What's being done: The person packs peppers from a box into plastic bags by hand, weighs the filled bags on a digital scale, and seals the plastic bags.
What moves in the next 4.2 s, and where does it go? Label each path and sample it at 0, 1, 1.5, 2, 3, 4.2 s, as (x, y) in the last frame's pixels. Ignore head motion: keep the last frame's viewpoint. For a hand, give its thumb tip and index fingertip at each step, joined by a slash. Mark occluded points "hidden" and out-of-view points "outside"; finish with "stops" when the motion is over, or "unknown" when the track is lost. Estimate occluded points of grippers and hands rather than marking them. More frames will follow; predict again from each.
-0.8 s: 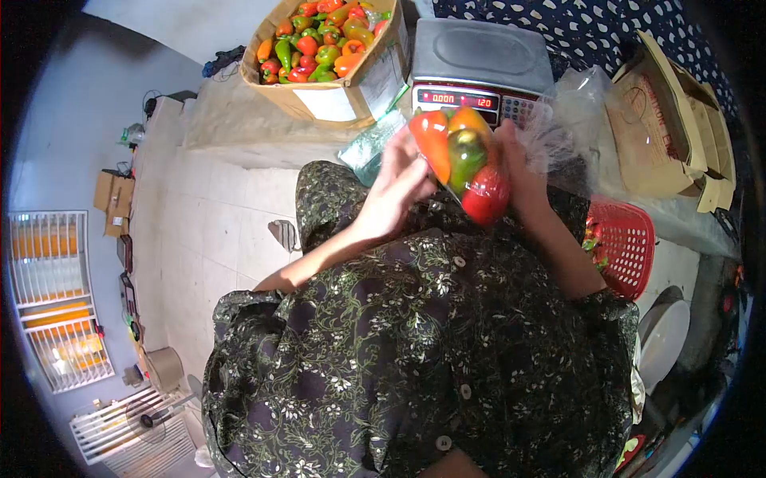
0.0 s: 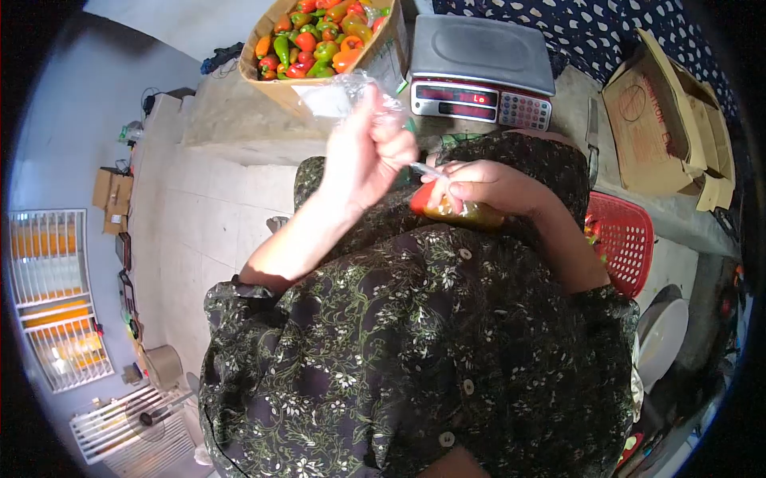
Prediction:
clear plastic bag of peppers: (455, 206) (451, 209) (355, 86) (430, 219) (388, 85) (404, 155)
left hand: (361, 85)/(378, 113) (417, 193)/(404, 187) (385, 145)/(402, 161) (412, 166)/(414, 154) (415, 137)/(427, 149) (391, 124)/(384, 126)
right hand: (450, 188)/(444, 212) (460, 186)/(434, 184) (407, 160)/(377, 132) (458, 175)/(463, 185) (423, 132)/(401, 103) (446, 113)/(414, 125)

